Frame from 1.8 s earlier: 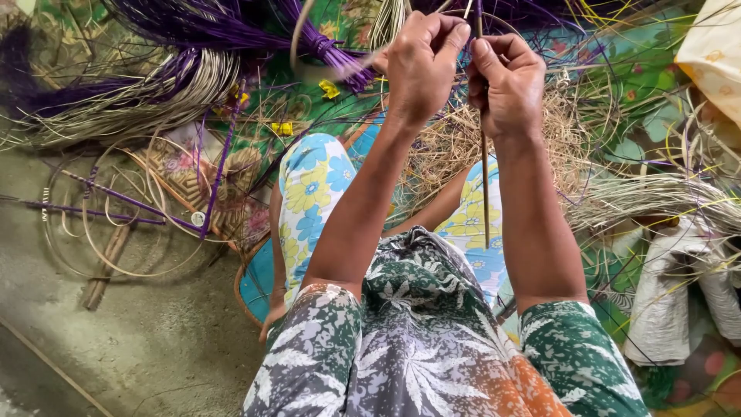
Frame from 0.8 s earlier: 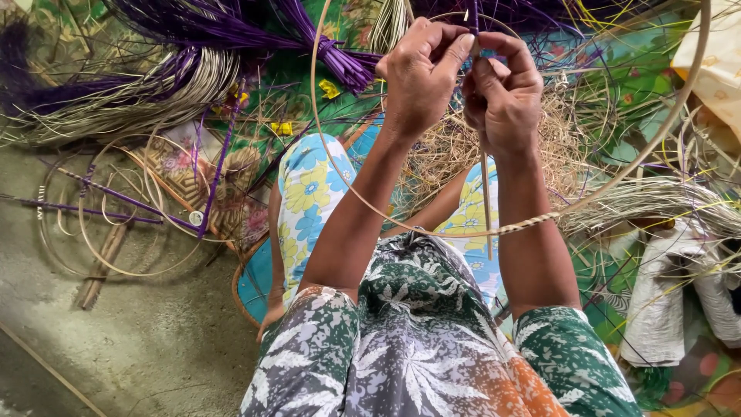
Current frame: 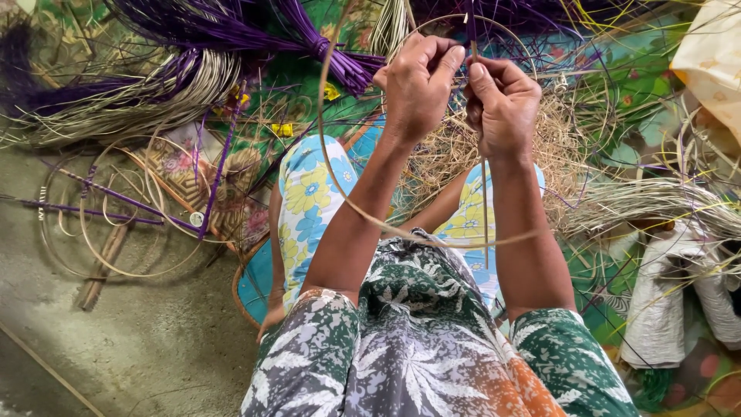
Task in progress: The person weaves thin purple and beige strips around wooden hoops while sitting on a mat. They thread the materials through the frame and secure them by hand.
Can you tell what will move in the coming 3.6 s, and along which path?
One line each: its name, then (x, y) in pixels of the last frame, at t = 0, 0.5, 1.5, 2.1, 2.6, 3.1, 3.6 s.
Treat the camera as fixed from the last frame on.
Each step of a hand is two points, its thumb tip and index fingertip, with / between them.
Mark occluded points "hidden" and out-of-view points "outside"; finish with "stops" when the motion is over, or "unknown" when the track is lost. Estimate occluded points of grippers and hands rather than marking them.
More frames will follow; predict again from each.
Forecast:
wooden hoop frame with partly purple-wrapped stick: (475, 64) (478, 68) (481, 72) (486, 76) (484, 80) (480, 80) (471, 84)
left hand: (459, 49)/(459, 59) (476, 60)/(475, 67) (471, 62)/(468, 71) (480, 67)/(480, 78) (478, 61)/(481, 60) (473, 67)/(473, 72) (465, 69)/(465, 85)
right hand: (471, 67)/(468, 66) (467, 78)/(481, 77) (479, 78)/(474, 88) (477, 89)/(494, 86) (488, 85)/(472, 96) (476, 87)/(482, 87) (477, 88)/(466, 104)

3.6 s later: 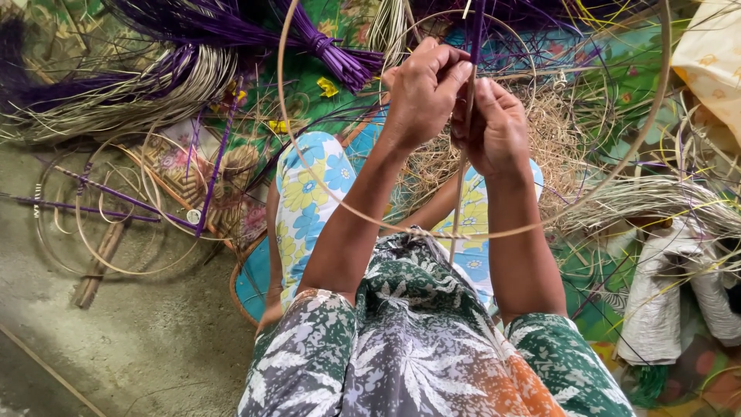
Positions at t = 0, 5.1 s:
left hand: (466, 64)/(466, 80) (142, 79)/(145, 73)

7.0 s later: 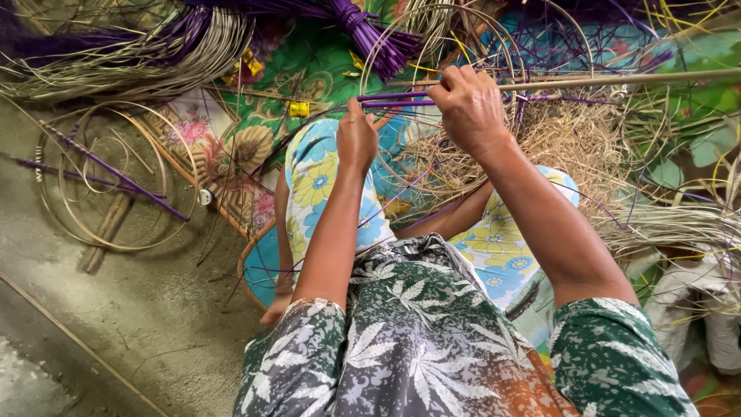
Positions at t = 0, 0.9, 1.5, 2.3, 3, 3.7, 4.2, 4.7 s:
wooden hoop frame with partly purple-wrapped stick: (463, 93) (467, 94) (459, 102) (465, 106) (541, 76) (530, 81) stops
hoop frame with purple-wrapped stick: (515, 98) (517, 95) (508, 102) (519, 96) (573, 79) stops
left hand: (371, 116)/(357, 100) (355, 123)/(357, 110) (369, 122)/(359, 105) (370, 106)/(366, 95) (516, 89)/(524, 69) (522, 86)/(528, 91) (540, 86)/(527, 97) (541, 82)/(529, 97)
right hand: (437, 89)/(438, 88) (441, 96)/(439, 91) (445, 100)/(443, 103) (461, 117)/(457, 113) (532, 96)/(536, 83) (524, 99)/(533, 89) (521, 96)/(536, 90) (537, 95)/(523, 104)

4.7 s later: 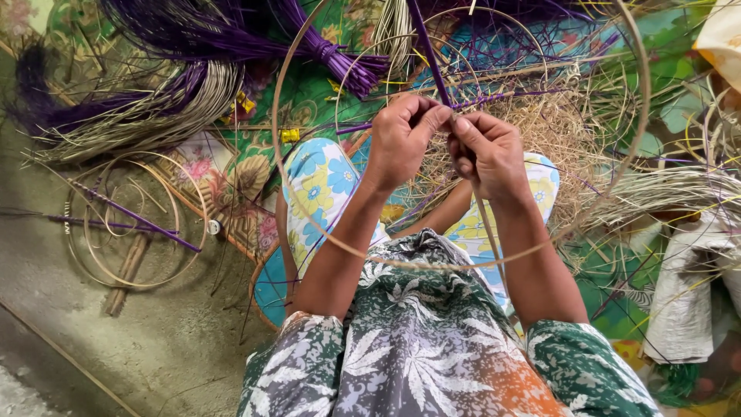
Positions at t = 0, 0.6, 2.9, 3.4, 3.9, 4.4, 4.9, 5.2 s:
wooden hoop frame with partly purple-wrapped stick: (448, 107) (458, 108) (605, 42) (427, 87) (432, 106) (435, 106) (433, 113) (432, 120)
hoop frame with purple-wrapped stick: (475, 102) (475, 102) (469, 123) (424, 121) (427, 125) (428, 122) (426, 124) hidden
left hand: (450, 109)/(447, 122) (450, 110)/(445, 117) (385, 114)/(379, 107) (355, 123)/(351, 112) (353, 126)/(353, 129) stops
right hand: (458, 119)/(451, 128) (462, 118)/(460, 121) (635, 37)/(625, 35) (414, 89)/(423, 87) (428, 101)/(425, 100) (429, 100)/(424, 99) (425, 107)/(427, 109) (426, 115)/(424, 115)

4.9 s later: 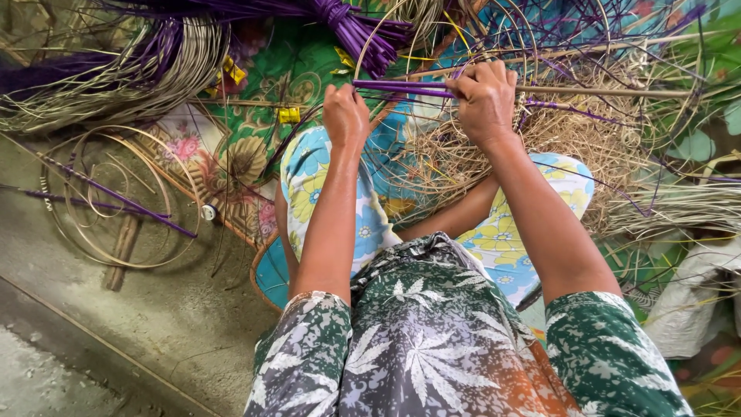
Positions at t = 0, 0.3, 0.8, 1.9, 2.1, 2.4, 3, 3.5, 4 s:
wooden hoop frame with partly purple-wrapped stick: (457, 87) (455, 94) (454, 96) (510, 110) (509, 118) (506, 122) (503, 116) (497, 120) (501, 115)
hoop frame with purple-wrapped stick: (446, 95) hidden hidden (548, 136) stops
left hand: (355, 94)/(353, 92) (357, 94)/(354, 90) (357, 96)/(355, 94) (497, 132)/(501, 113) (495, 130)/(502, 122) (487, 131)/(497, 131) (494, 127)/(498, 131) (495, 127)/(494, 136) (497, 124)/(496, 129)
right hand: (449, 82)/(450, 84) (448, 88)/(445, 88) (447, 99)/(445, 93) (505, 131)/(510, 118) (501, 131)/(513, 117) (502, 133)/(515, 119) (496, 123)/(510, 120) (491, 131)/(513, 131) (512, 124)/(500, 130)

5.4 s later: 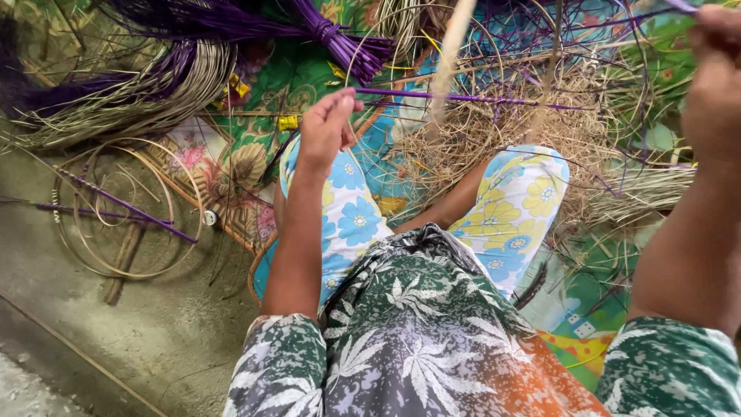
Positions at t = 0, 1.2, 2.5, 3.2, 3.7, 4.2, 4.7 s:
wooden hoop frame with partly purple-wrapped stick: (683, 9) (439, 110) (448, 113) (442, 112) (561, 47) (516, 93) (516, 92)
left hand: (350, 102)/(360, 96) (345, 127)/(344, 115) (354, 125)/(350, 111) (352, 124)/(349, 113) (351, 63)/(351, 49) (458, 101)/(457, 76) (449, 141)/(444, 142)
right hand: (687, 35)/(675, 31) (439, 108)/(436, 104) (436, 115)/(435, 114) (440, 111)/(438, 112) (576, 52)/(569, 44) (510, 106)/(515, 100) (518, 104)/(528, 87)

